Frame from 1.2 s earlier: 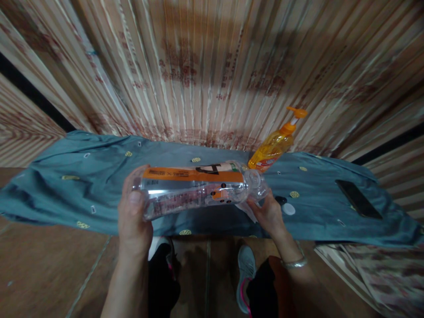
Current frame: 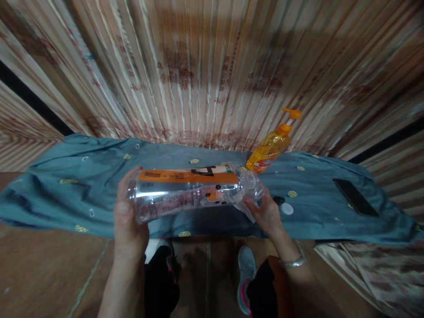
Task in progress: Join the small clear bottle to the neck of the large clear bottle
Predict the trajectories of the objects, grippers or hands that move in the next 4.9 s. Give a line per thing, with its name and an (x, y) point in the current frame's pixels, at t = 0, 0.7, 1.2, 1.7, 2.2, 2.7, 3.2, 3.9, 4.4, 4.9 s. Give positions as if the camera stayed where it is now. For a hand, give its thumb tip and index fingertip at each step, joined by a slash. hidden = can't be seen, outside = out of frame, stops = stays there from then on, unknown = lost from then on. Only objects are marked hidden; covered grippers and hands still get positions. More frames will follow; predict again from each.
left hand: (121, 202)/(139, 170) (138, 199)/(144, 172) unknown

